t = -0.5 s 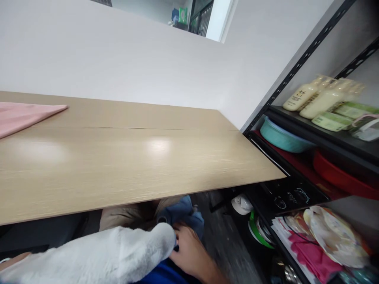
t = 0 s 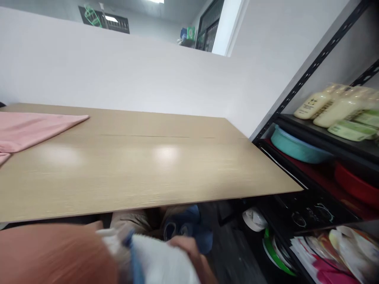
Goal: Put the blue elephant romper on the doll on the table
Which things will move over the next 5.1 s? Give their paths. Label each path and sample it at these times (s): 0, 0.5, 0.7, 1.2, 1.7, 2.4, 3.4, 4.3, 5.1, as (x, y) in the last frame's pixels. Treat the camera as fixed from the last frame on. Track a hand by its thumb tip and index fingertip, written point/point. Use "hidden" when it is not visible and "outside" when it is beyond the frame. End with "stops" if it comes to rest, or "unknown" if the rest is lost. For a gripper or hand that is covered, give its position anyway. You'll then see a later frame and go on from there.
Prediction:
baby doll in white outfit: (122, 247) (149, 226) (153, 205) (157, 172) (162, 154) (163, 151) (161, 143) stops

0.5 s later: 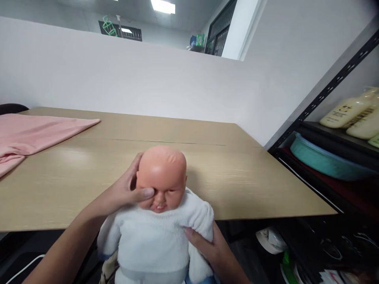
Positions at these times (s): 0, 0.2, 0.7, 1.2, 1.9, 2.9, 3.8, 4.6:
baby doll in white outfit: (154, 256) (159, 226) (164, 183) (169, 162) (170, 158) (169, 150) stops
left hand: (155, 189)/(155, 155) (165, 157)/(167, 146) (167, 134)/(178, 144) (170, 123)/(178, 131) (169, 123)/(175, 131) (163, 152)/(156, 146) (165, 150)/(158, 147) (161, 155)/(152, 158)
right hand: (187, 227)/(189, 205) (189, 197)/(187, 185) (191, 176)/(190, 164) (196, 176)/(199, 161) (198, 179)/(198, 161) (179, 156)/(186, 149) (179, 158)/(187, 150) (181, 159)/(186, 158)

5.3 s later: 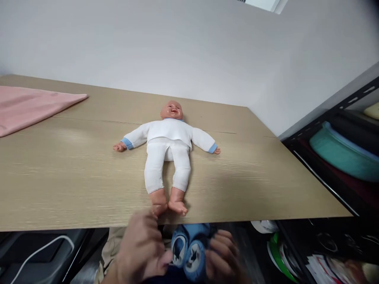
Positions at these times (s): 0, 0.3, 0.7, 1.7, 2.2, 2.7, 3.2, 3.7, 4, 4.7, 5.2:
blue elephant romper: (191, 248) (196, 249) (201, 281) (196, 277) outside (162, 266) (163, 281) (161, 275) (165, 272) (164, 231) (167, 216)
left hand: (166, 233)/(158, 242) (150, 269)/(170, 273) outside/(186, 262) (167, 281)/(165, 212) outside outside/(158, 277) outside/(154, 268) (123, 275)/(156, 240) outside/(164, 247) (152, 219)/(151, 203) (146, 201)/(148, 187)

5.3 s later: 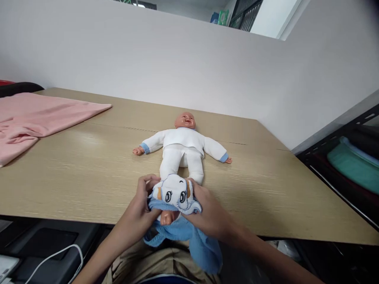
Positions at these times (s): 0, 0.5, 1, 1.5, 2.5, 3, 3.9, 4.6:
blue elephant romper: (181, 219) (182, 202) (180, 194) (184, 203) (195, 199) (196, 194) (201, 206) (199, 201)
left hand: (162, 200)/(162, 183) (165, 191)/(166, 184) (156, 166)/(157, 169) (193, 194)/(192, 177) (186, 200)/(197, 190) (203, 200)/(205, 187) (201, 196)/(209, 182) (202, 195)/(214, 177)
right hand: (183, 208)/(179, 195) (180, 189)/(177, 182) (202, 178)/(203, 179) (199, 186)/(196, 189) (214, 198)/(201, 200) (207, 195)/(207, 189) (215, 203)/(210, 194) (219, 202)/(209, 188)

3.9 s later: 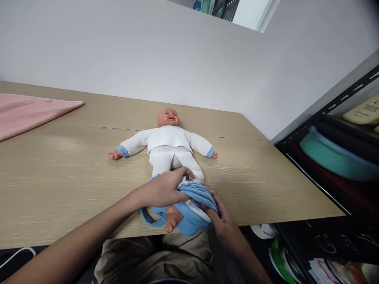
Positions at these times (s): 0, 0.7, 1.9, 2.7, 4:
blue elephant romper: (187, 207) (184, 202) (183, 196) (185, 188) (175, 175)
left hand: (186, 196)/(194, 181) (187, 196)/(198, 175) (185, 187)/(198, 171) (196, 195)/(193, 171) (162, 158)/(160, 155)
right hand: (201, 202)/(196, 192) (203, 201)/(195, 187) (202, 198)/(200, 186) unknown

